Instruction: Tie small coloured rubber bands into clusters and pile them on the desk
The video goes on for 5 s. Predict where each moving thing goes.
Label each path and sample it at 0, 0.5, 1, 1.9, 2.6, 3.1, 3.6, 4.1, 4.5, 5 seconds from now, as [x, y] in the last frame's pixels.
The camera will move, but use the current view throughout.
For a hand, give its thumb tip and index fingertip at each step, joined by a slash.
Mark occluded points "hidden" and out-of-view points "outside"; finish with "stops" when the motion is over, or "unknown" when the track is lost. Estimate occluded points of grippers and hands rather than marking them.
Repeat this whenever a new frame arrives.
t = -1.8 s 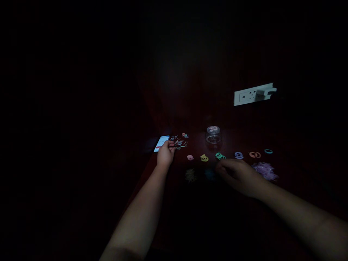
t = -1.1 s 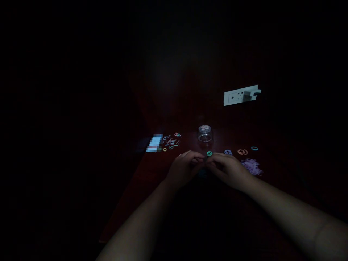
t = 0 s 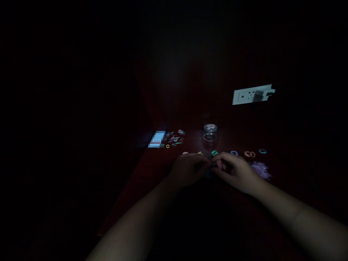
left hand: [208, 165]/[210, 165] [208, 164]/[209, 166] [209, 165]/[209, 166] [211, 169]/[210, 169] [209, 170]/[209, 169] [205, 171]/[206, 170] [186, 167]/[187, 166] [182, 170]/[184, 169] [183, 172]/[184, 170] [174, 151]/[174, 148]
right hand: [213, 167]/[213, 165] [215, 165]/[216, 169] [216, 165]/[217, 170] [216, 168]/[219, 174] [215, 170]/[219, 175] [216, 170]/[219, 175] [217, 167]/[219, 172] stops

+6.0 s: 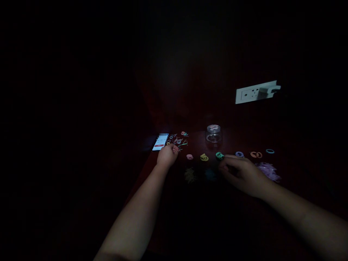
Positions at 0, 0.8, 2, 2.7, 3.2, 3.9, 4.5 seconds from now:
left hand: [177, 151]/[177, 151] [187, 149]/[189, 150] [183, 151]/[183, 146] [215, 170]/[217, 169] [213, 171]/[216, 170] [213, 170]/[217, 169] [214, 174]/[213, 167]

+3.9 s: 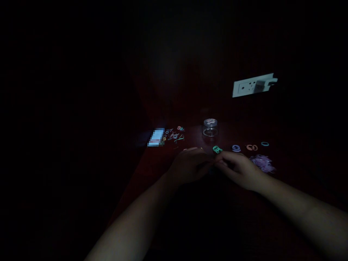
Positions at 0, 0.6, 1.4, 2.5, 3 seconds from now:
left hand: [210, 164]/[215, 162] [212, 167]/[210, 160] [202, 163]/[203, 164] [183, 169]/[182, 168] [182, 168]/[182, 168]

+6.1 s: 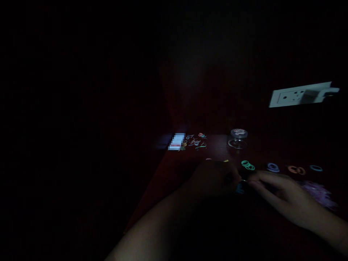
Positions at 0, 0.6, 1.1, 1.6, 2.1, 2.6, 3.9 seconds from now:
left hand: [240, 181]/[237, 179] [229, 173]/[227, 171] [238, 182]/[238, 181] [235, 182]/[240, 182] [228, 184]/[230, 183] [211, 176]/[211, 173] [193, 159]/[194, 157]
right hand: [250, 183]/[251, 190] [251, 181]/[251, 185] [249, 186]/[251, 192] [249, 184]/[253, 192] [250, 185]/[256, 193] [253, 180]/[260, 189] [253, 183]/[260, 191]

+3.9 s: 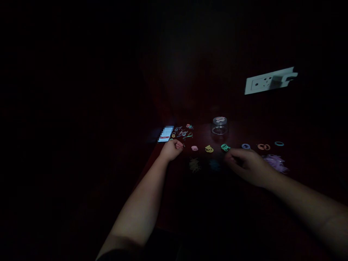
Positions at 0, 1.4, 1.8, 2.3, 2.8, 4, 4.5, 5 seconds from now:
left hand: [181, 149]/[182, 146] [180, 143]/[184, 142] [183, 148]/[187, 140] [186, 140]/[188, 139] [215, 158]/[217, 158] [217, 162]/[218, 162] stops
right hand: [225, 161]/[231, 167] [225, 161]/[231, 167] [225, 161]/[231, 167] [225, 160]/[229, 165] [223, 159]/[219, 155] [222, 165]/[223, 164] [225, 166]/[223, 164] [226, 164]/[227, 167]

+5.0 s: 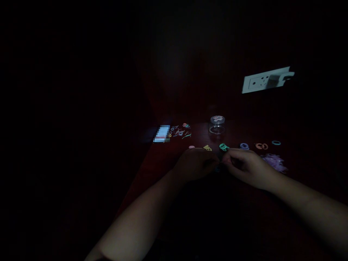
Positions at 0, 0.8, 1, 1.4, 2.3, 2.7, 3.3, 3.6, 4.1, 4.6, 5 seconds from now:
left hand: [216, 163]/[218, 163] [215, 165]/[217, 164] [213, 163]/[215, 162] [214, 163]/[216, 163] [206, 159]/[209, 158] [186, 145]/[187, 146] [173, 142]/[174, 141] stops
right hand: [226, 164]/[227, 167] [228, 164]/[229, 167] [229, 163]/[230, 166] [226, 164]/[227, 167] [227, 160]/[230, 165] [224, 166]/[222, 169] [216, 181]/[213, 181] [215, 181]/[211, 181] [221, 172]/[217, 174] [228, 165]/[222, 168] [229, 163]/[224, 167]

